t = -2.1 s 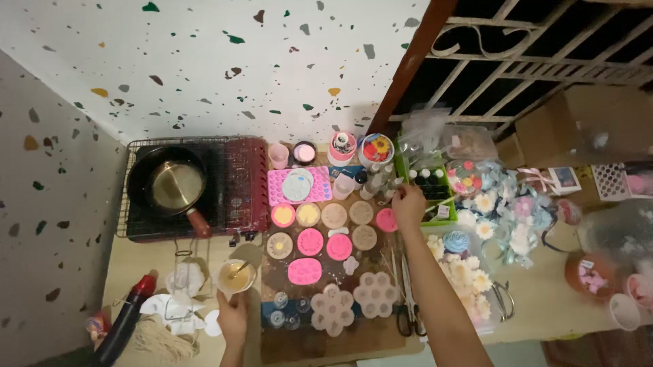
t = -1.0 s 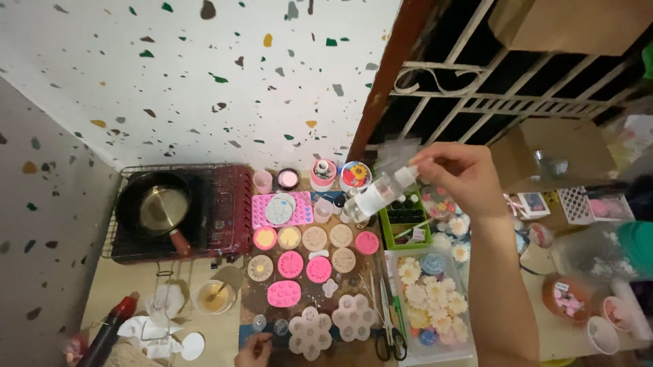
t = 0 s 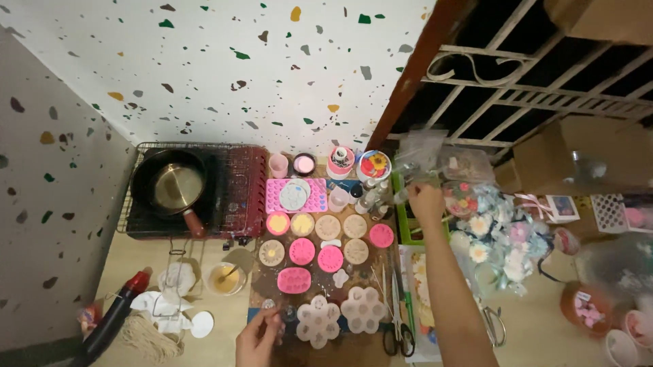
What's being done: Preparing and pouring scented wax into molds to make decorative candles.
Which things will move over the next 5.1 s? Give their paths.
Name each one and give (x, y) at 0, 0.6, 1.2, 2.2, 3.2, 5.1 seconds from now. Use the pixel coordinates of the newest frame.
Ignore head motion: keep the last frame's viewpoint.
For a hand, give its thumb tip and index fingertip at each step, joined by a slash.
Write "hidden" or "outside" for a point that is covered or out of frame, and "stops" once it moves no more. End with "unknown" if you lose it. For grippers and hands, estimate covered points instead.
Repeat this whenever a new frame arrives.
clear fragrance bottle with white label: hidden (385, 189) (388, 177) (352, 298) (306, 331) hidden
small white bottle cap: hidden hidden (400, 170) (367, 271) (390, 243) (378, 261)
left hand: (276, 319)/(279, 311) (282, 318)/(284, 316) (285, 320)/(287, 316) (368, 311)/(346, 282) (319, 347)/(311, 312) unknown
right hand: (410, 186)/(411, 186) (392, 190)/(398, 189) (405, 163)/(409, 163) (370, 270)/(376, 260) (388, 245)/(390, 240) (440, 178)/(439, 180)

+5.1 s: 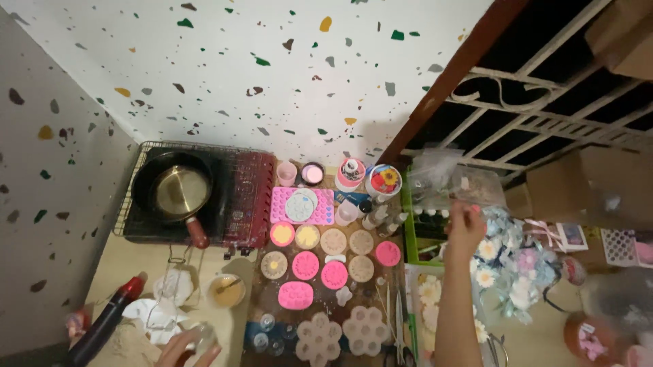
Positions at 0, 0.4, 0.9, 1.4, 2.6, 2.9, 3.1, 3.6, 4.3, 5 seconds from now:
clear fragrance bottle with white label: hidden (176, 324) (160, 319) (169, 311) (168, 313) (169, 319) stops
clear plastic pipette: (456, 206) (310, 273) (229, 298) (229, 302) (214, 314) (190, 322) (181, 325) (185, 321) (197, 315) (197, 316)
right hand: (454, 206)/(453, 208) (326, 272)/(325, 268) (237, 297)/(242, 294) (240, 302)/(245, 299) (242, 313)/(244, 308) (205, 324)/(211, 319) (197, 325)/(204, 319) (200, 321)/(208, 312) (215, 311)/(215, 302) (211, 314)/(214, 301)

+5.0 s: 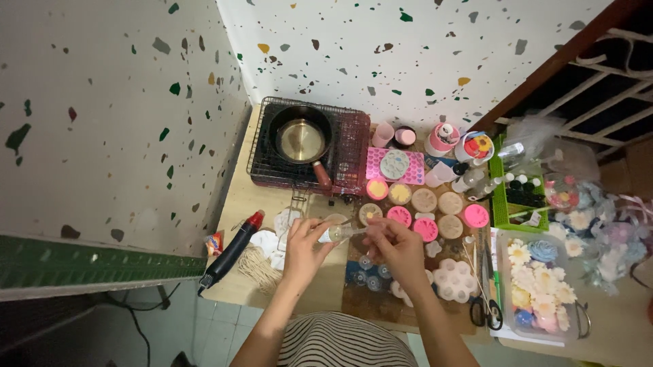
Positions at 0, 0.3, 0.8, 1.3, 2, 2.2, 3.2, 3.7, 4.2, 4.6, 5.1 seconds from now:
clear fragrance bottle with white label: (333, 233) (333, 234) (333, 232) (331, 232) (333, 251) (334, 253) (339, 261) (315, 215) (313, 224) stops
clear plastic pipette: (357, 231) (356, 231) (359, 230) (381, 228) (373, 233) (372, 234) (368, 235) (365, 237) stops
left hand: (333, 243)/(330, 222) (334, 244)/(331, 223) (333, 244)/(329, 222) (333, 242)/(330, 220) (339, 265)/(335, 233) (358, 356)/(362, 339) (351, 285)/(341, 244) (327, 226)/(312, 202) (324, 232)/(310, 215) stops
right hand: (373, 229)/(369, 222) (373, 230)/(369, 223) (376, 228)/(374, 221) (410, 225)/(405, 224) (395, 231)/(390, 232) (391, 232)/(387, 233) (386, 235)/(386, 232) (386, 235)/(384, 235) (380, 237)/(381, 238) stops

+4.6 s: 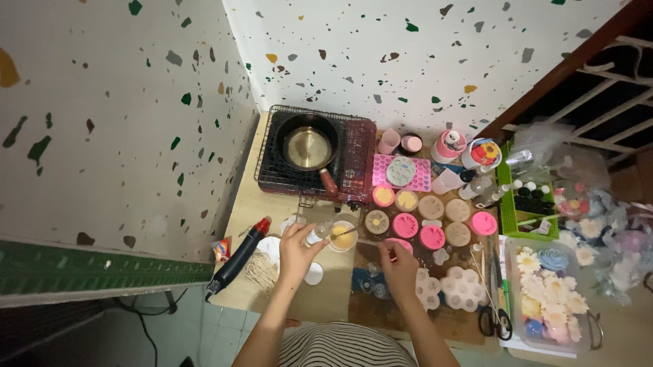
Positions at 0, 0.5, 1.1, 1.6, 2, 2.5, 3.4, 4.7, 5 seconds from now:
clear fragrance bottle with white label: (318, 233) (317, 233) (318, 234) (318, 234) (322, 234) (333, 236) stops
clear plastic pipette: (368, 243) (367, 242) (368, 245) (369, 246) (378, 234) (365, 238) (357, 237) stops
left hand: (327, 242)/(314, 226) (326, 243)/(314, 226) (325, 243)/(313, 226) (325, 243)/(314, 226) (328, 244)/(320, 224) (334, 247)/(330, 227) (336, 250)/(333, 228) stops
right hand: (382, 246)/(385, 244) (381, 246)/(383, 245) (381, 247)/(383, 247) (383, 246)/(385, 245) (405, 241)/(404, 235) (385, 241)/(383, 237) (369, 237)/(368, 230) stops

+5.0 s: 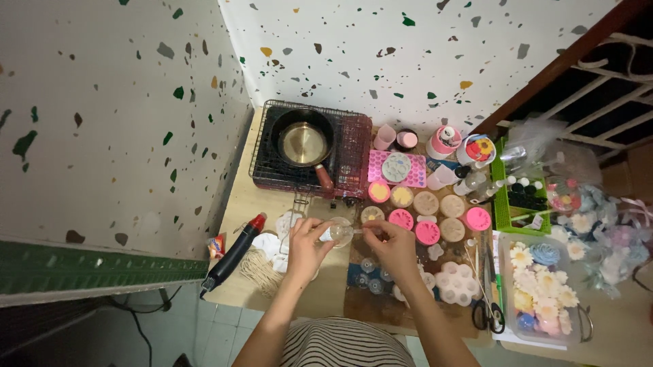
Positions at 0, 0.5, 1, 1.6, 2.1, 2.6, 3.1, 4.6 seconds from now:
clear fragrance bottle with white label: (333, 232) (331, 229) (328, 229) (320, 229) (315, 232) (314, 233) stops
clear plastic pipette: (355, 231) (358, 227) (369, 231) (369, 234) (364, 237) stops
left hand: (335, 244)/(333, 223) (333, 241)/(329, 221) (329, 240)/(325, 221) (323, 238)/(318, 221) (321, 241)/(313, 223) stops
right hand: (366, 230)/(367, 225) (374, 229)/(375, 223) (392, 234)/(392, 229) (387, 235)/(387, 234) (378, 239)/(380, 238) (381, 240)/(383, 238) (379, 243)/(381, 242) (378, 243)/(382, 246)

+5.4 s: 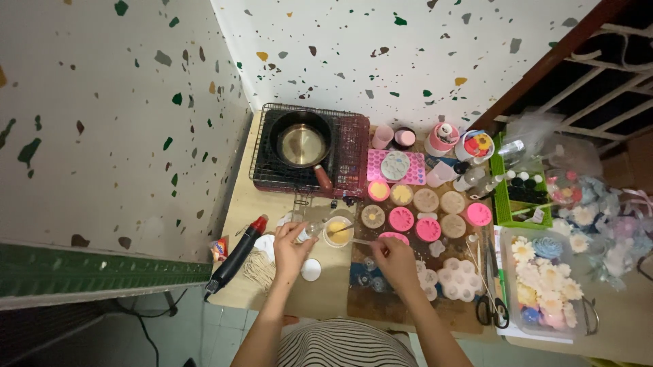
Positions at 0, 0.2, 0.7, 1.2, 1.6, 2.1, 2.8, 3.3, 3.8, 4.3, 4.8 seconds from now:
clear fragrance bottle with white label: (309, 231) (309, 231) (309, 231) (310, 225) (314, 226) (316, 226) (317, 225) (328, 226) (372, 234) (388, 250) (411, 235)
clear plastic pipette: (362, 242) (363, 242) (363, 244) (363, 244) (364, 244) (366, 244) (366, 244) (379, 236) (499, 231) (553, 176) hidden
left hand: (315, 240)/(307, 223) (315, 240)/(307, 222) (317, 240)/(308, 221) (319, 236)/(311, 216) (320, 242)/(322, 219) (320, 242)/(322, 218) (322, 239)/(323, 215) (338, 240)/(334, 215) (378, 250)/(372, 226) (396, 264)/(385, 240) (420, 248)/(408, 226)
right hand: (374, 245)/(377, 244) (375, 243)/(381, 245) (375, 245)/(377, 245) (376, 247)/(377, 245) (376, 247)/(381, 247) (379, 248)/(384, 248) (381, 250)/(383, 251) (410, 254)/(407, 247) (511, 236)/(506, 238) (547, 175)/(549, 175) (502, 206)/(503, 205)

